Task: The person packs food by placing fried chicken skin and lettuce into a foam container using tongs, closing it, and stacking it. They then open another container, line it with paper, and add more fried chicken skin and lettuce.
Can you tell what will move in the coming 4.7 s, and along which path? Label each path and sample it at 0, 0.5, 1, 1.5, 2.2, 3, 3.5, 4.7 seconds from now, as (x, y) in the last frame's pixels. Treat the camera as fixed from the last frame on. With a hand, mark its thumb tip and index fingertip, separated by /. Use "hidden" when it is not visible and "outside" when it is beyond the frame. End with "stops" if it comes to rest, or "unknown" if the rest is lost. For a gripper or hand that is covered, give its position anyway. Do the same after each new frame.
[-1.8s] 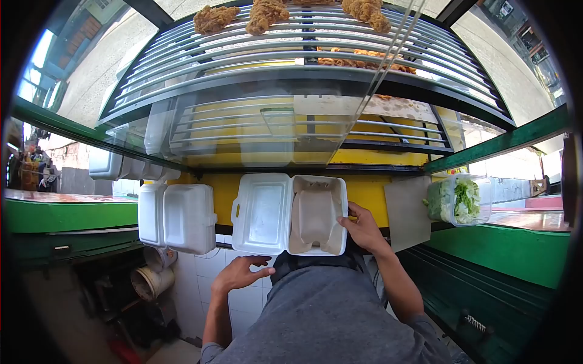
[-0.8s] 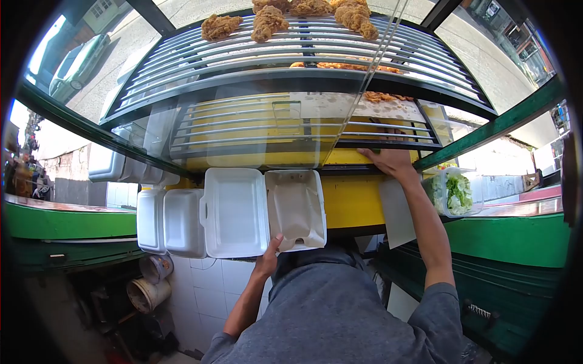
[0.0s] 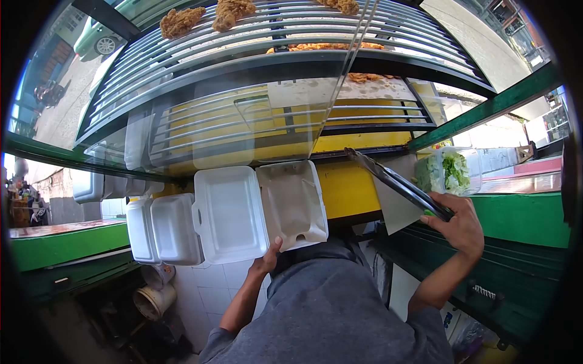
brown paper liner: (291, 206) (297, 208) (299, 210) (298, 210) (302, 206) (302, 215) stops
metal tongs with green grips: (404, 187) (429, 130) (418, 99) (417, 95) (418, 114) (382, 206) (434, 143) (409, 102)
fried chicken skin piece: hidden hidden hidden hidden hidden (316, 176) (301, 187) (301, 190)
left hand: (275, 237)/(280, 233) (279, 243)/(284, 236) (280, 245)/(285, 239) (278, 243)/(284, 235) (282, 242)/(282, 235) (281, 251)/(288, 249) (281, 248)/(292, 246) (281, 248)/(292, 243)
right hand: (427, 220)/(431, 196) (449, 172)/(459, 154) (415, 108)/(427, 112) (414, 102)/(423, 107) (420, 132)/(428, 147) (418, 241)/(415, 213) (449, 192)/(458, 168) (412, 113)/(412, 122)

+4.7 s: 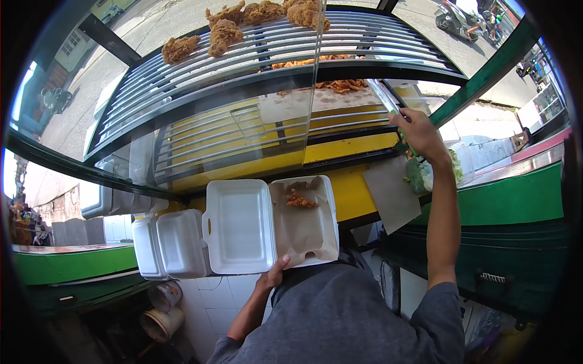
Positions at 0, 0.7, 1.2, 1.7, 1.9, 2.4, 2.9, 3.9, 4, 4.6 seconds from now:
brown paper liner: (303, 226) (303, 226) (303, 226) (301, 226) (301, 227) (304, 227) (302, 238) (299, 233) stops
metal tongs with green grips: (389, 104) (367, 102) (384, 111) (362, 106) (370, 104) (385, 112) (345, 211) (166, 194) (166, 194) (270, 147)
fried chicken skin piece: hidden hidden hidden hidden hidden (341, 90) (298, 209) (295, 212) stops
sliding glass panel: (220, 96) (220, 96) (220, 96) (220, 96) (220, 96) (220, 96) hidden (231, 90) (235, 90) (314, 78)
right hand: (393, 113)/(395, 122) (375, 120)/(386, 112) (395, 134)/(401, 118) (377, 128)/(388, 116) (383, 123)/(392, 112) (404, 145)/(405, 131) (386, 233)/(379, 207) (233, 171)/(204, 160) (234, 170)/(206, 158) (347, 142)/(349, 112)

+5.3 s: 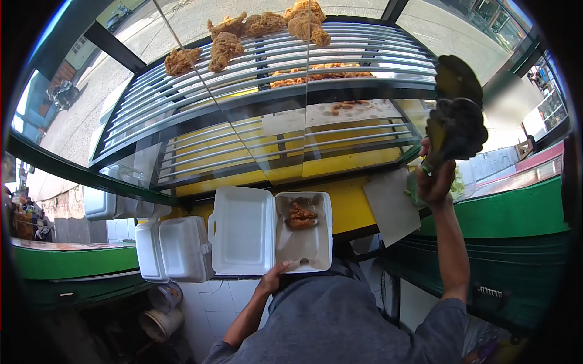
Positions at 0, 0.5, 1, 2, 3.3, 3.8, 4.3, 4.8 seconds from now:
white foam clamshell container: (273, 232) (277, 230) (291, 229) (342, 227) (360, 216) stops
brown paper liner: (302, 241) (305, 240) (322, 239) (372, 236) (386, 227) (386, 220) stops
metal tongs with green grips: (448, 132) (447, 199) (440, 179) (492, 153) (499, 171) (490, 187) (492, 168) (493, 165)
fried chicken skin piece: (301, 212) (304, 209) (320, 208) (368, 204) (387, 199) stops
fried chicken skin piece: (301, 223) (303, 221) (319, 220) (367, 216) (386, 209) stops
portion of chopped lettuce: hidden hidden hidden hidden (461, 187) (388, 231) stops
left hand: (284, 262)/(292, 259) (288, 261)/(295, 260) (302, 261)/(311, 261) (358, 259)/(360, 253) (372, 249)/(372, 253) stops
right hand: (415, 167)/(434, 140) (450, 214)/(443, 198) (440, 196)/(455, 180) (522, 141)/(513, 128) (530, 154)/(520, 153) (531, 173)/(522, 166) (518, 152)/(506, 151) (515, 149)/(504, 148)

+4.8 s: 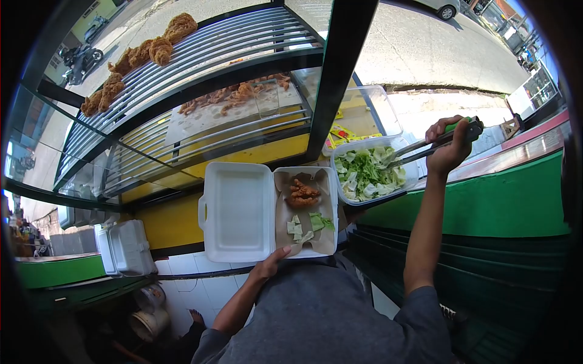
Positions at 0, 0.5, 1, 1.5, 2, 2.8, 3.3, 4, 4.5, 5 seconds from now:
brown paper liner: (304, 215) (304, 211) (304, 208) (305, 208) (305, 206) stops
metal tongs with green grips: (430, 147) (413, 184) (440, 148) (452, 154) (406, 188) (433, 147) (453, 158) (445, 159) (440, 150) (429, 153)
right hand: (466, 121)/(449, 122) (493, 157)/(473, 147) (467, 121)/(454, 120) (502, 132)/(484, 128) (479, 164)/(452, 152) (463, 116)/(450, 120) (517, 145)/(494, 132) (498, 147)/(478, 134) (469, 121)/(457, 124) (455, 119)/(441, 125)

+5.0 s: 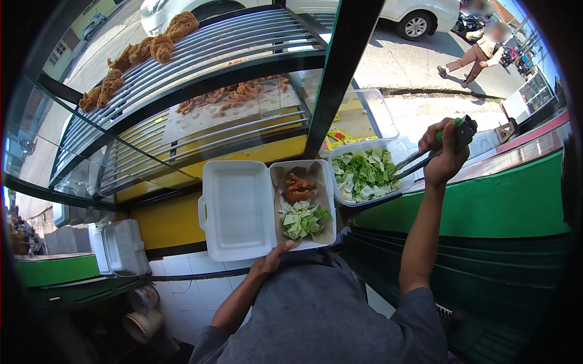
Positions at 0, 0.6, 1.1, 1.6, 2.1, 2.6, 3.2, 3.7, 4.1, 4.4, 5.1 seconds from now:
white foam clamshell container: (271, 208) (271, 208) (263, 218) (222, 230) (182, 238) (185, 236) (179, 236) (176, 239) (176, 236) (180, 234) (180, 234)
brown paper liner: (302, 203) (302, 202) (295, 213) (250, 226) (204, 233) (207, 236) (199, 232) (192, 229) stops
metal tongs with green grips: (426, 155) (407, 193) (345, 185) (281, 201) (251, 221) (283, 254) (355, 149) (257, 175) (181, 189) (296, 186) (247, 157)
fried chicken skin piece: (300, 185) (299, 184) (291, 197) (246, 210) (198, 219) (204, 222) (196, 219) (188, 219) (185, 217) stops
fried chicken skin piece: (298, 196) (299, 195) (291, 207) (248, 221) (201, 228) (205, 230) (197, 227) (189, 227) (187, 225) stops
portion of chopped lettuce: (303, 220) (303, 219) (295, 229) (252, 242) (206, 247) (208, 249) (203, 244) (197, 241) (194, 240) (199, 239) (199, 238)
sliding glass panel: (224, 94) (224, 94) (224, 94) (224, 94) (224, 94) (224, 94) (233, 92) (183, 106) (161, 118) stops
left hand: (287, 241)/(294, 243) (287, 240)/(292, 243) (277, 258)/(285, 254) (236, 271)/(240, 270) (192, 272)/(204, 272) (189, 271)/(201, 271) (187, 265)/(199, 265) (191, 263)/(192, 256) (186, 261)/(186, 255) stops
right hand: (452, 123)/(439, 128) (485, 182)/(452, 170) (388, 159)/(383, 144) (314, 176)/(309, 159) (292, 220)/(291, 206) (270, 311)/(269, 270) (277, 119)/(296, 107) (205, 145)/(216, 148) (153, 186)/(161, 184) (277, 228)/(287, 225) (239, 164)/(256, 141)

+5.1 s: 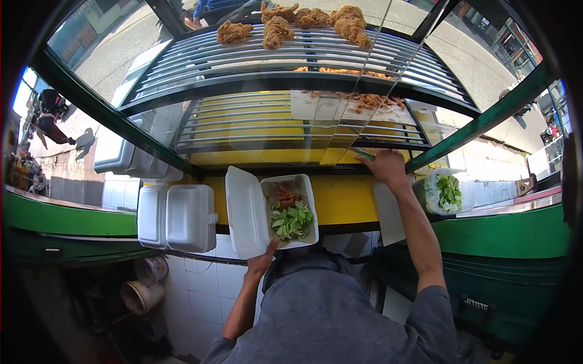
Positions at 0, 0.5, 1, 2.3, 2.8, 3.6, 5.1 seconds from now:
white foam clamshell container: (270, 213) (269, 213) (267, 213) (293, 210) (306, 209) (319, 210) (348, 206)
brown paper liner: (289, 207) (289, 206) (288, 207) (315, 203) (326, 200) (338, 201) hidden
fried chicken skin piece: (286, 195) (287, 195) (286, 195) (313, 190) (324, 190) (336, 190) hidden
fried chicken skin piece: (286, 203) (287, 204) (287, 203) (313, 198) (324, 198) (336, 198) hidden
portion of chopped lettuce: (291, 220) (292, 221) (291, 220) (318, 216) (328, 216) (341, 215) hidden
sliding glass panel: (287, 89) (287, 89) (285, 89) (390, 90) stops
left hand: (277, 240)/(269, 236) (277, 240)/(269, 235) (273, 242)/(266, 238) (300, 238)/(290, 229) (314, 236)/(303, 229) (332, 241)/(320, 236) (352, 225)/(330, 196)
right hand: (359, 159)/(375, 144) (353, 168)/(361, 156) (313, 118)/(332, 96) (466, 136)/(467, 133) (425, 154)/(424, 147) (400, 184)/(400, 183) (371, 208)/(367, 206)

